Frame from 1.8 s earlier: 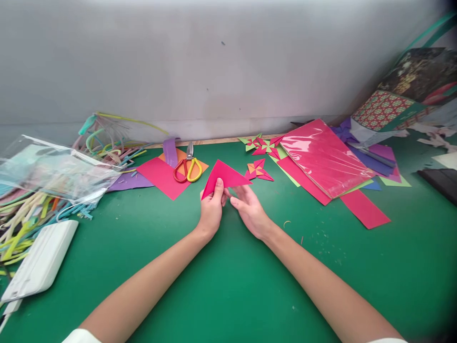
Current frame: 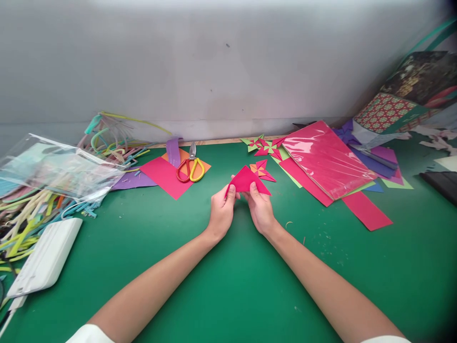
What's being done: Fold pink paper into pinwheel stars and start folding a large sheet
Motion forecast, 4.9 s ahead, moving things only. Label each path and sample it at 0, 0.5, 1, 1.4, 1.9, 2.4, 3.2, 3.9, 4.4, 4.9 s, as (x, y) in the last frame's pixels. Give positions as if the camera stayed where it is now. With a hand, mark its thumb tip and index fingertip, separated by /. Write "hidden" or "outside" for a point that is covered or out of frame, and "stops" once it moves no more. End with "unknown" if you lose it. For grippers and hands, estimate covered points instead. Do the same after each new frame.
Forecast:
pink folded paper: (246, 181) (255, 176) (249, 176) (248, 175) (238, 179) (237, 176) (238, 175) (238, 192) (236, 182) (243, 186)
left hand: (234, 186)/(238, 200) (225, 180)/(232, 187) (235, 185)/(231, 193) (233, 184)/(229, 192) (235, 185)/(232, 194) (234, 184)/(232, 193) (234, 184)/(235, 188) (236, 188)/(230, 173) (230, 184)/(233, 179) (231, 186)/(238, 183)
right hand: (252, 182)/(239, 180) (262, 176)/(250, 172) (260, 175)/(251, 191) (261, 175)/(251, 189) (256, 179)/(246, 182) (253, 179)/(252, 180) (248, 183)/(247, 178) (243, 191)/(245, 185) (260, 178)/(258, 163) (247, 189)/(243, 182)

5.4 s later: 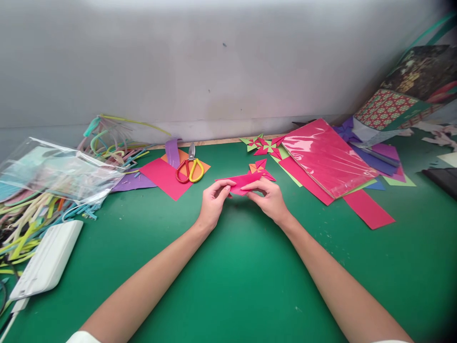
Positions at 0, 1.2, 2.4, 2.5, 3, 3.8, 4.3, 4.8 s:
left hand: (231, 186)/(235, 185) (237, 191)/(238, 182) (233, 188)/(236, 194) (233, 188)/(236, 194) (235, 189)/(236, 194) (233, 186)/(234, 189) stops
right hand: (245, 192)/(242, 190) (241, 188)/(251, 170) (238, 193)/(251, 166) (239, 193)/(251, 166) (238, 193)/(250, 166) (237, 192)/(234, 194) (239, 189)/(238, 191) (243, 185)/(240, 192)

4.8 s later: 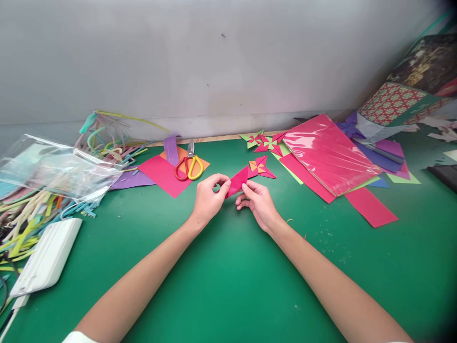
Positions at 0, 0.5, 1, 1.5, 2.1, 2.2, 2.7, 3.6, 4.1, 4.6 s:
right hand: (242, 183)/(239, 190) (245, 181)/(238, 191) (237, 185)/(232, 198) (237, 186)/(236, 200) (231, 193)/(233, 200) (231, 191)/(231, 203) (227, 198)/(230, 203) (227, 197)/(231, 203) (230, 194)/(231, 193) (238, 186)/(236, 194)

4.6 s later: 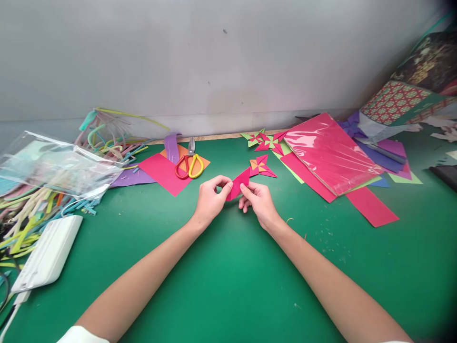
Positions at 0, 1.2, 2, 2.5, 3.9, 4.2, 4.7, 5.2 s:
left hand: (232, 183)/(233, 187) (235, 182)/(235, 188) (235, 183)/(236, 190) (233, 179)/(230, 185) (234, 184)/(236, 183) (229, 179)/(227, 172) (230, 182)/(227, 167) (236, 193)/(234, 182)
right hand: (239, 184)/(237, 193) (237, 187)/(239, 196) (236, 187)/(239, 198) (237, 188)/(242, 186) (251, 178)/(251, 173) (254, 189)/(248, 176) (241, 195)/(242, 191) (244, 183)/(248, 185)

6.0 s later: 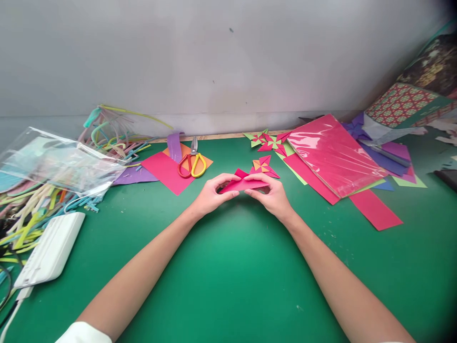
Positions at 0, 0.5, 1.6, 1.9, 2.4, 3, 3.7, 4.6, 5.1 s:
right hand: (245, 190)/(245, 180) (245, 190)/(245, 182) (245, 184)/(253, 176) (245, 185)/(253, 179) (245, 185)/(253, 180) (248, 182)/(255, 180) (247, 184)/(254, 181) (248, 183)/(253, 181) (247, 182)/(249, 182)

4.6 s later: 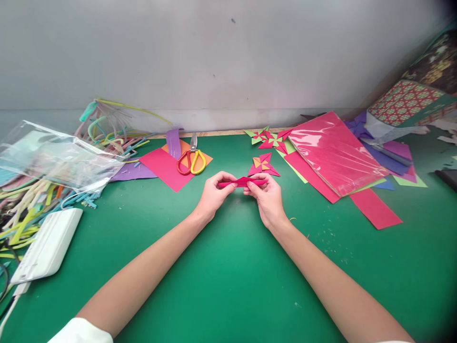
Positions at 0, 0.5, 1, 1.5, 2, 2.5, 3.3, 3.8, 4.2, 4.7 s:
right hand: (248, 181)/(254, 179) (247, 180)/(249, 180) (248, 179)/(248, 181) (248, 179)/(247, 180) (245, 182)/(244, 182) (244, 182)/(243, 183) (243, 183)/(242, 183) (244, 183)/(241, 185) (251, 176)/(242, 183) (254, 176)/(249, 184)

